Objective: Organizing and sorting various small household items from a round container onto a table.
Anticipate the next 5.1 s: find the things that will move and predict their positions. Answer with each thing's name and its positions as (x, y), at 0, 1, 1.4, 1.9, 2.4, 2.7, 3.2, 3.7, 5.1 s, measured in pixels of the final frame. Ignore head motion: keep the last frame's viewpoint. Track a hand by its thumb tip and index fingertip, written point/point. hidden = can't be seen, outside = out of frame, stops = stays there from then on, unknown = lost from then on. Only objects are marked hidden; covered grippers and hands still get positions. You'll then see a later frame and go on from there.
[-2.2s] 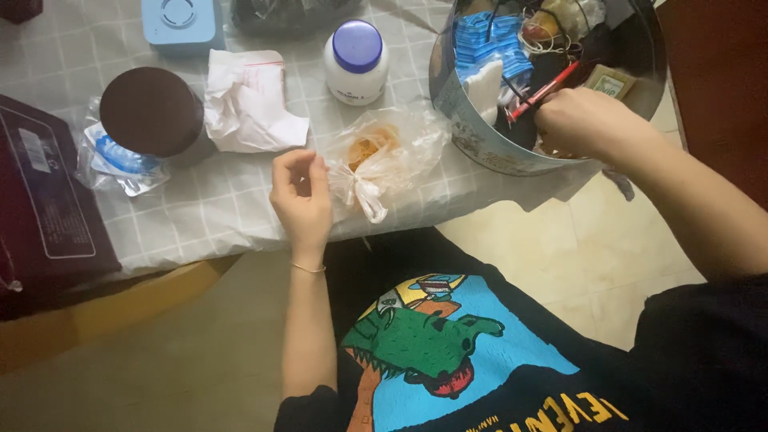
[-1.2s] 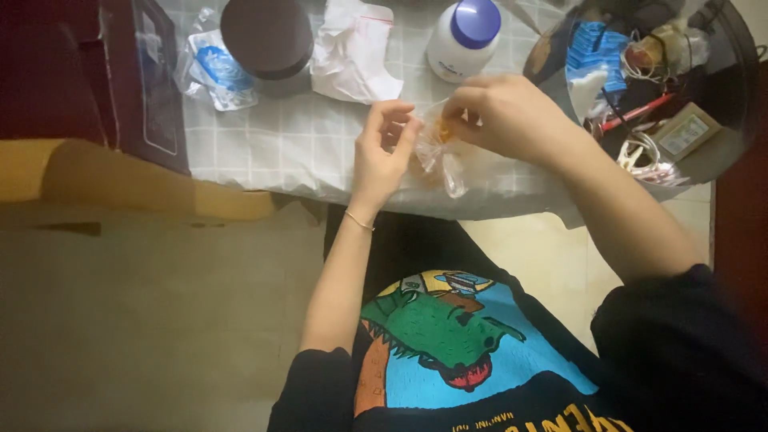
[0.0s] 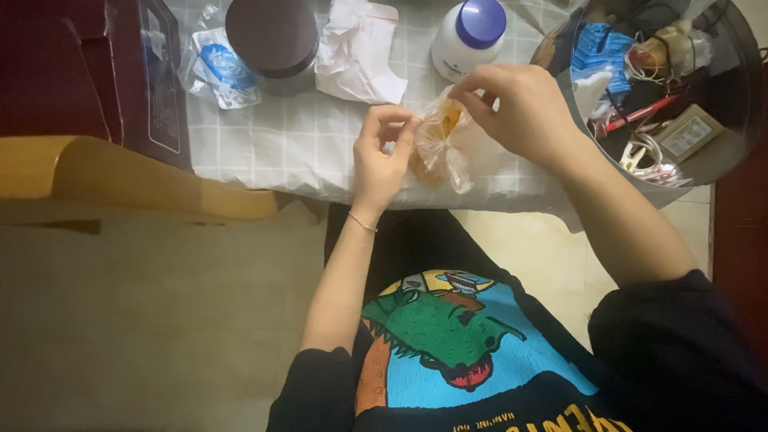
clear plastic bag of rubber bands: (449, 144) (452, 139) (440, 130) (444, 136) (444, 136) (444, 136) (410, 148) (439, 143) (446, 137)
yellow rubber band: hidden hidden hidden hidden (692, 131) (616, 138) (411, 128) hidden hidden
left hand: (417, 124)/(409, 117) (401, 127)/(400, 120) (391, 128)/(384, 116) (558, 164)/(568, 148) (689, 152)/(713, 102) (603, 145)/(613, 121) (390, 112)/(388, 106) (390, 122)/(387, 113) (390, 121)/(384, 114)
right hand: (464, 102)/(457, 96) (715, 79)/(701, 71) (669, 142)/(679, 139) (668, 141)/(676, 133) (697, 138)/(699, 135) (602, 149)/(607, 143) (421, 133)/(420, 124) (538, 114)/(541, 101) (688, 128)/(693, 118)

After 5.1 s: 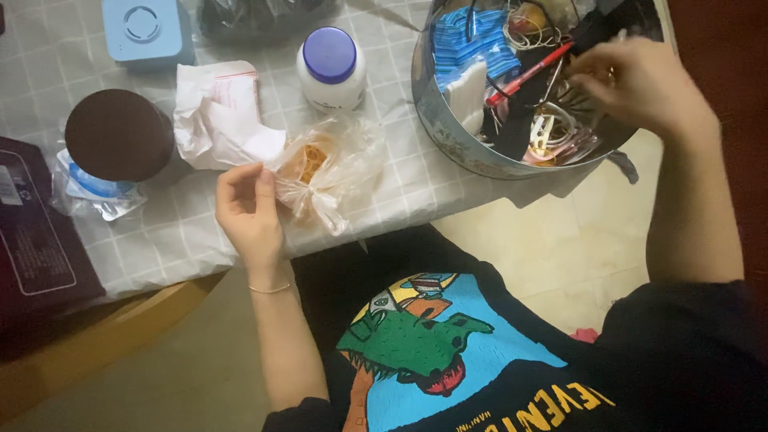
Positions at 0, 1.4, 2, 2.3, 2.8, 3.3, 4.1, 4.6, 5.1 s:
clear plastic bag of rubber bands: (326, 174) (324, 173) (325, 172) (322, 171) (323, 168) (326, 172) (324, 172) (325, 171) (301, 191)
yellow rubber band: hidden hidden hidden hidden hidden hidden hidden (463, 81) (294, 165)
right hand: (576, 82)/(579, 69) (557, 85)/(553, 77) (544, 83)/(548, 73) (542, 83)/(552, 71) (537, 83)/(537, 71) (539, 84)/(537, 72) (548, 77)/(555, 65) (468, 78)/(478, 71) (302, 168)/(303, 155)

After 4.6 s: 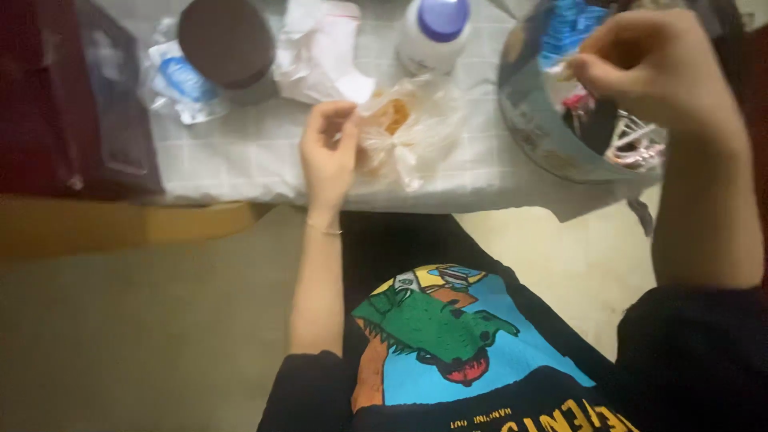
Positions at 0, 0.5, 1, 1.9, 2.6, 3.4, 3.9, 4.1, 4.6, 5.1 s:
clear plastic bag of rubber bands: (406, 130) (382, 141) (405, 131) (405, 131) (407, 133) (410, 132) (410, 133) (411, 130) (414, 131) (404, 130)
yellow rubber band: (564, 71) (378, 117) hidden hidden hidden hidden hidden hidden hidden hidden
yellow rubber band: hidden hidden hidden hidden hidden hidden hidden hidden (649, 88) (412, 101)
right hand: (573, 68)/(581, 64) (385, 122)/(389, 110) (529, 45)/(519, 39) (648, 71)/(647, 65) (667, 84)/(674, 81) (642, 97)/(652, 90) (631, 104)/(638, 91) (636, 105)/(639, 99) (661, 88)/(674, 80) (434, 103)/(431, 92)

